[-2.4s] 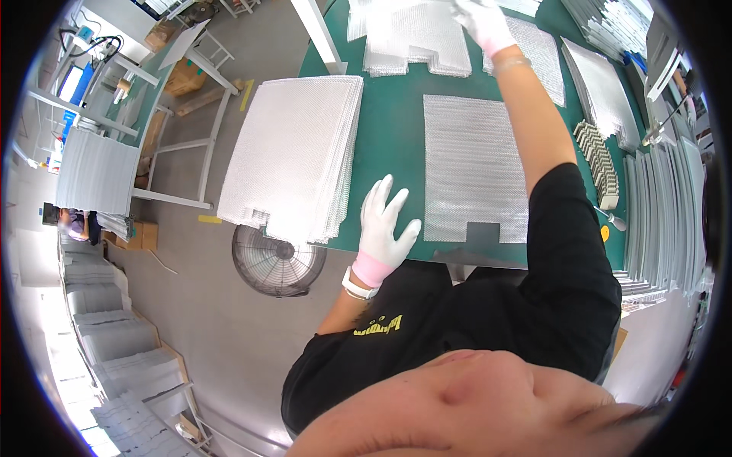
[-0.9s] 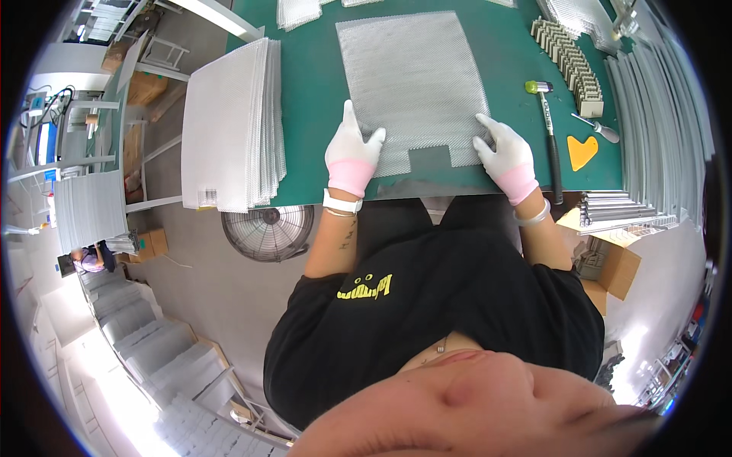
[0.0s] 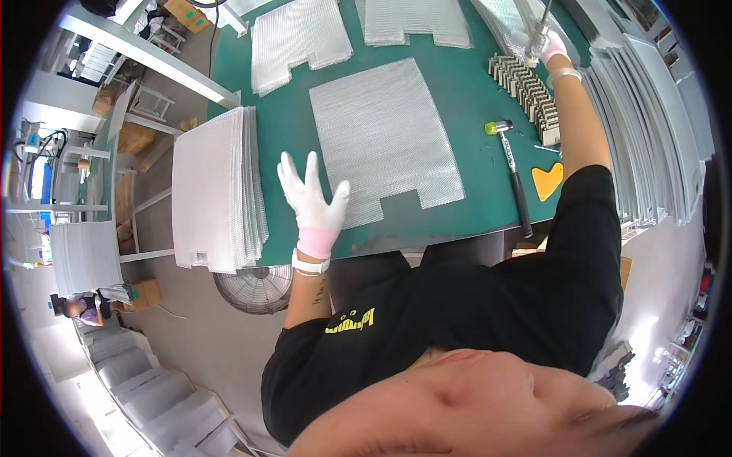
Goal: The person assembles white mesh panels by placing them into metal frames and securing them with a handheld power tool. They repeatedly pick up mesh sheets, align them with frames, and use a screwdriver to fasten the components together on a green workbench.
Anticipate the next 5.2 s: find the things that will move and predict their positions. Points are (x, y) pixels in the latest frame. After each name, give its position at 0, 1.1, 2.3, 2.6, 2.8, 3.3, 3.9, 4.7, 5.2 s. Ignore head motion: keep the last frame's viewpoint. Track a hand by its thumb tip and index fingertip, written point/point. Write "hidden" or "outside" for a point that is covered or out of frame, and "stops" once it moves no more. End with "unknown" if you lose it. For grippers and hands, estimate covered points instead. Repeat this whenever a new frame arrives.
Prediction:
notched silver mesh sheet: (512, 21) (513, 14) (382, 132) (374, 136) (377, 140) (379, 142) (387, 141) (389, 172) (393, 182)
gray plastic latch: (550, 135) (550, 135) (550, 135) (550, 135) (550, 135) (550, 135) (552, 135) (422, 267) (417, 254)
left hand: (344, 185)/(311, 155) (369, 200)/(344, 166) (345, 184)/(319, 154) (364, 180)/(326, 150) (366, 180)/(332, 152) (366, 180)/(335, 154) (366, 180)/(356, 139) (384, 242)/(396, 240) (399, 252)/(411, 252)
right hand: (512, 30)/(529, 24) (521, 20)/(541, 16) (470, 167)/(488, 117) (452, 164)/(465, 119) (449, 167)/(462, 124) (445, 167)/(450, 140) (556, 128)/(550, 115) (425, 268)/(421, 256) (418, 253)/(411, 254)

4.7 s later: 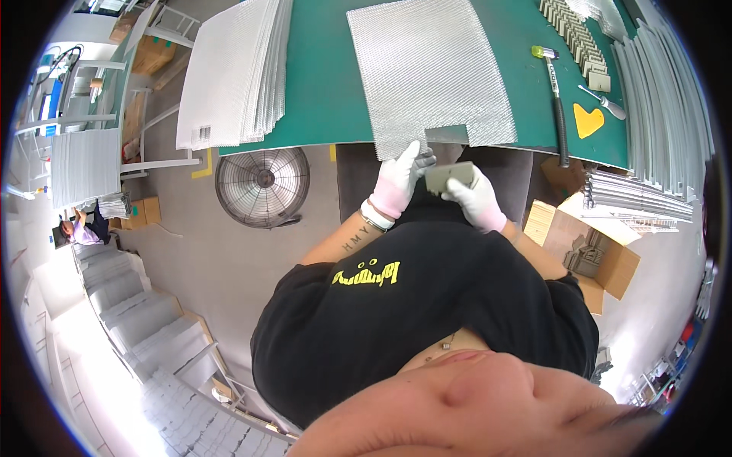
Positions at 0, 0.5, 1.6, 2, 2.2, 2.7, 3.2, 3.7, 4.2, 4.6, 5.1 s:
notched silver mesh sheet: (428, 69) (432, 76) (431, 73) (447, 98) (449, 96) (449, 102) (442, 95) (433, 92) (435, 44) stops
gray plastic latch: (448, 177) (444, 161) (442, 158) (475, 174) (476, 173) (483, 178) (446, 149) (423, 146) (431, 126) (440, 103) (440, 103)
bendable aluminum frame strip: hidden hidden hidden hidden hidden hidden hidden (618, 204) (629, 209) (544, 204) (466, 226)
left hand: (409, 145)/(423, 147) (426, 155)/(438, 161) (447, 139)/(458, 113) (481, 150)/(491, 117) (479, 150)/(490, 118) (479, 159)/(489, 127) (478, 59)/(472, 35) (478, 26)/(462, 0) (523, 73)/(539, 48) (546, 206)/(564, 183) (274, 162)/(345, 162)
right hand: (451, 179)/(448, 167) (446, 163)/(436, 165) (451, 156)/(434, 163) (496, 159)/(478, 159) (497, 162)/(480, 159) (489, 165)/(481, 162) (446, 181)/(440, 173) (582, 216)/(577, 217) (602, 221)/(598, 220) (476, 227)/(437, 216) (667, 257)/(666, 243)

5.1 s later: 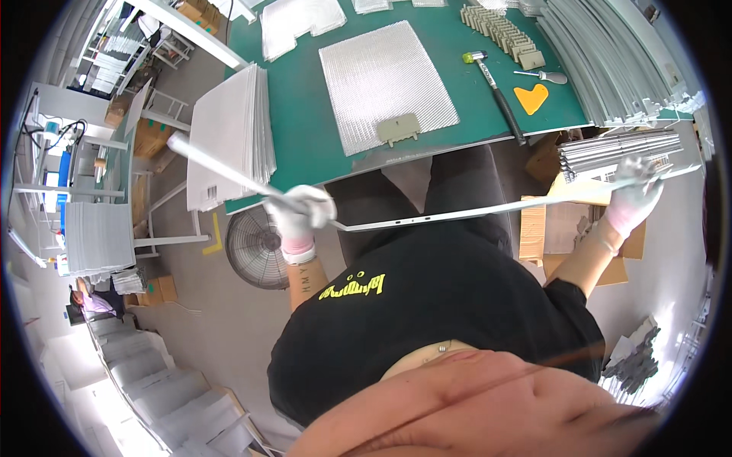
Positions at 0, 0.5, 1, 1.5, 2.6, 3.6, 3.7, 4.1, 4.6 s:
notched silver mesh sheet: (385, 83) (385, 83) (385, 83) (385, 83) (385, 83) (383, 60) (383, 60) (383, 60) (380, 67)
gray plastic latch: (398, 128) (398, 128) (398, 128) (398, 128) (398, 128) (387, 98) (387, 98) (388, 99) (396, 108)
bendable aluminum frame strip: (440, 217) (393, 203) (399, 184) (414, 236) (475, 170) (467, 146) (467, 146) (465, 144) (479, 148)
left hand: (271, 200)/(329, 192) (240, 236)/(255, 214) (209, 219)/(218, 218) (248, 194)/(314, 187) (400, 189)/(393, 174) (433, 89)/(432, 82) (438, 90)/(438, 84) (441, 90)/(441, 86) (377, 134)/(378, 118)
right hand: (656, 178)/(649, 166) (659, 116)/(656, 111) (668, 135)/(670, 140) (670, 109)/(668, 110) (446, 92)/(441, 101) (463, 139)/(463, 118) (464, 140)/(464, 119) (461, 140)/(458, 119) (440, 92)/(440, 91)

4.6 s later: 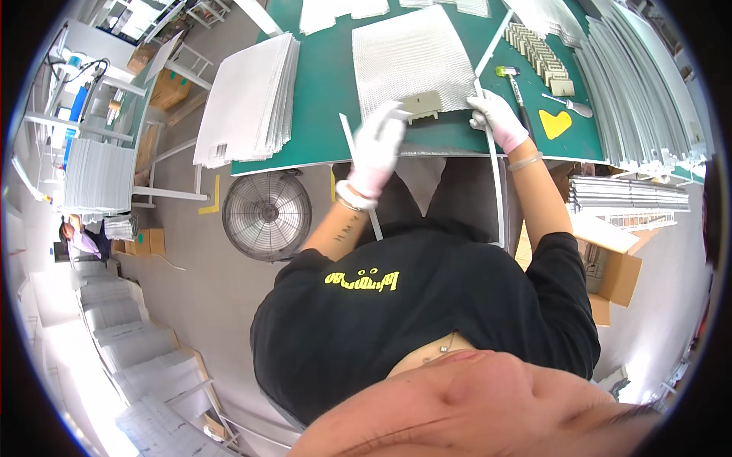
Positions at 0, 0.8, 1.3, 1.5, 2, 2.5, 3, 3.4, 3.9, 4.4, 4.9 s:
notched silver mesh sheet: (413, 62) (410, 37) outside outside outside outside outside (419, 3) (415, 41) (417, 82) (433, 124)
gray plastic latch: (421, 104) (423, 108) (348, 75) (392, 18) (425, 21) (425, 25) (423, 72) (419, 75) (416, 95) (409, 71) (417, 65)
bendable aluminum frame strip: (494, 160) (501, 187) (404, 164) (411, 123) (417, 108) (418, 107) (421, 110) (417, 100) (417, 102) (413, 82) (427, 88)
left hand: (398, 124)/(402, 109) (344, 123)/(320, 93) (255, 123)/(239, 98) (280, 53)/(272, 31) (334, 33)/(321, 19) (333, 31)/(327, 13) (358, 70)/(356, 47) (338, 36)/(326, 49) (336, 62)/(329, 39) (317, 175)/(372, 162) (395, 134)/(412, 129)
right hand: (467, 97)/(468, 97) (495, 110)/(485, 97) (468, 50)/(468, 38) (497, 7)/(503, 20) (510, 27)/(513, 34) (512, 35)/(525, 54) (498, 60)/(497, 38) (512, 30)/(520, 40) (519, 45)/(514, 33) (569, 152)/(567, 148) (568, 209)/(557, 171)

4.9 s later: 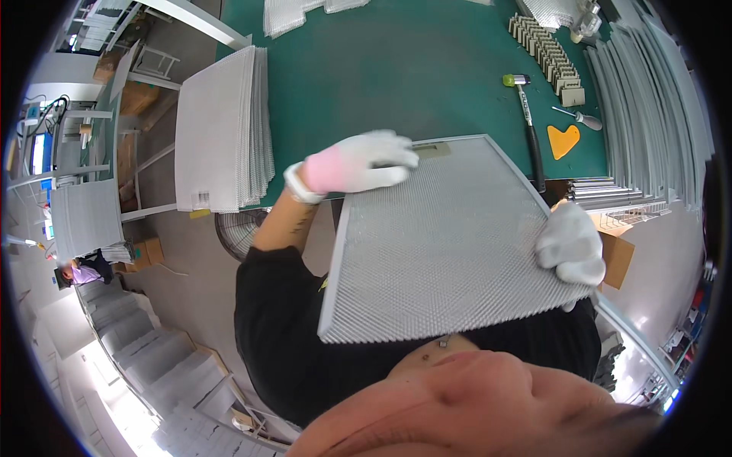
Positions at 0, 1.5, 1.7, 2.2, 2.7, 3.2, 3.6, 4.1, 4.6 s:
notched silver mesh sheet: (446, 234) (434, 194) (446, 233) (443, 243) (442, 240) (451, 181) (443, 218) (433, 111) (428, 108)
gray plastic latch: (430, 151) (421, 153) (421, 151) (424, 151) (426, 147) (429, 139) (422, 144) (424, 158) (422, 170)
bendable aluminum frame strip: (432, 141) (421, 152) (417, 145) (421, 142) (454, 136) (429, 136) (419, 140) (424, 163) (422, 176)
left hand: (395, 186)/(411, 169) (343, 228)/(341, 211) (360, 278)/(379, 260) (357, 162)/(371, 151) (439, 160)/(446, 148) (359, 230)/(325, 214) (355, 263)/(333, 251) (326, 119)/(323, 105) (320, 78)/(315, 63)
right hand: (562, 312)/(563, 266) (581, 146)/(566, 138) (564, 266)/(578, 250) (557, 291)/(560, 274) (557, 286)/(563, 265) (588, 175)/(579, 173) (596, 229)/(572, 214) (578, 91)/(571, 39) (570, 80)/(527, 41)

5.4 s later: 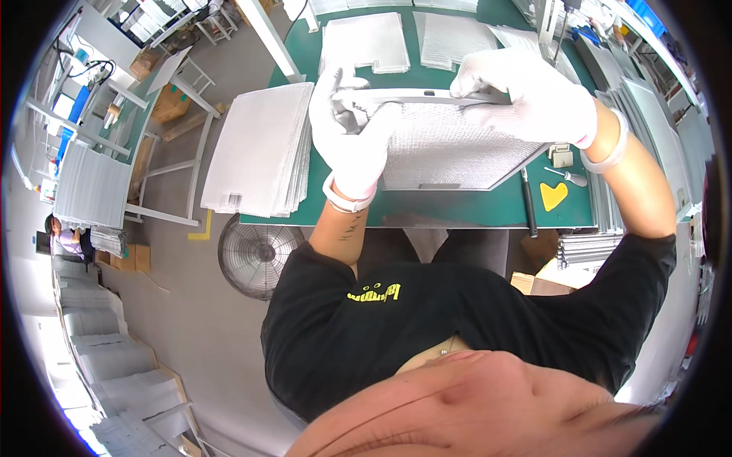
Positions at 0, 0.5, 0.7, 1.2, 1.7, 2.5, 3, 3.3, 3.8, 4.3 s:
notched silver mesh sheet: (446, 143) (452, 140) (448, 140) (443, 141) (453, 130) (400, 110) (399, 109) (397, 111) (400, 108) (401, 105)
gray plastic latch: (439, 186) (432, 186) (431, 187) (429, 188) (440, 184) (345, 104) (345, 102) (343, 105) (343, 101) (345, 97)
bendable aluminum frame strip: (437, 190) (431, 191) (430, 192) (428, 192) (439, 189) (333, 99) (332, 95) (330, 99) (331, 96) (334, 92)
green-tipped mallet with black handle: (526, 185) (526, 185) (526, 185) (526, 185) (526, 185) (599, 144) (556, 143) (527, 169) stops
power screwdriver with screw feeder: (555, 23) (555, 23) (555, 23) (555, 23) (555, 23) (555, 23) (555, 23) (555, 23) (558, 62) (528, 48)
left hand: (395, 109)/(338, 67) (397, 92)/(356, 61) (378, 91)/(355, 61) (375, 90)/(359, 64) (357, 88)/(345, 61) (506, 119)/(508, 77) (509, 120)/(511, 79) (513, 127)/(513, 94) (509, 125)/(498, 125) (510, 122)/(504, 118)
right hand: (484, 112)/(453, 86) (487, 103)/(443, 73) (484, 101)/(441, 70) (478, 102)/(438, 78) (557, 137)/(560, 122) (604, 179)/(607, 138) (571, 186)/(564, 144) (536, 184)/(534, 155) outside outside

